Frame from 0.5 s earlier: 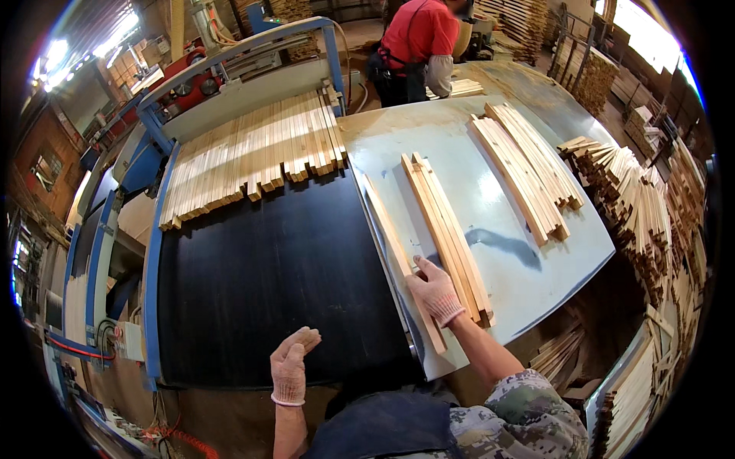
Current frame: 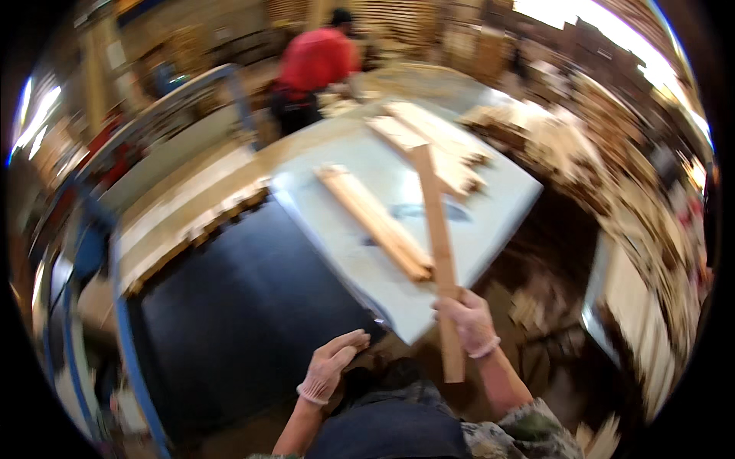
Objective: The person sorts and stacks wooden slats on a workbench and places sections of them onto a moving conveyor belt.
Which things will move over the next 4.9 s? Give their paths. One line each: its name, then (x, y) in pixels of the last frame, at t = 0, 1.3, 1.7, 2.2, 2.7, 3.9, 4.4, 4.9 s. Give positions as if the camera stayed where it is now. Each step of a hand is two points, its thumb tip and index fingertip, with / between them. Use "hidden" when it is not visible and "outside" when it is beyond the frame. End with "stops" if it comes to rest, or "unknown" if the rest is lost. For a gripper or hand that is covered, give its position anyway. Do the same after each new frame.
long pale wooden slat: (442, 262) outside outside outside hidden hidden hidden hidden
left hand: (349, 346)/(361, 334) (417, 410)/(413, 414) (446, 415)/(443, 417) (403, 412)/(397, 415) (396, 418)/(390, 417) (369, 431)/(365, 434) (370, 428)/(364, 429) (405, 368)/(401, 370)
right hand: (444, 303)/(439, 298) outside outside outside (556, 458)/(573, 453) (489, 427)/(490, 424) (491, 429)/(491, 429) (500, 415)/(497, 416)

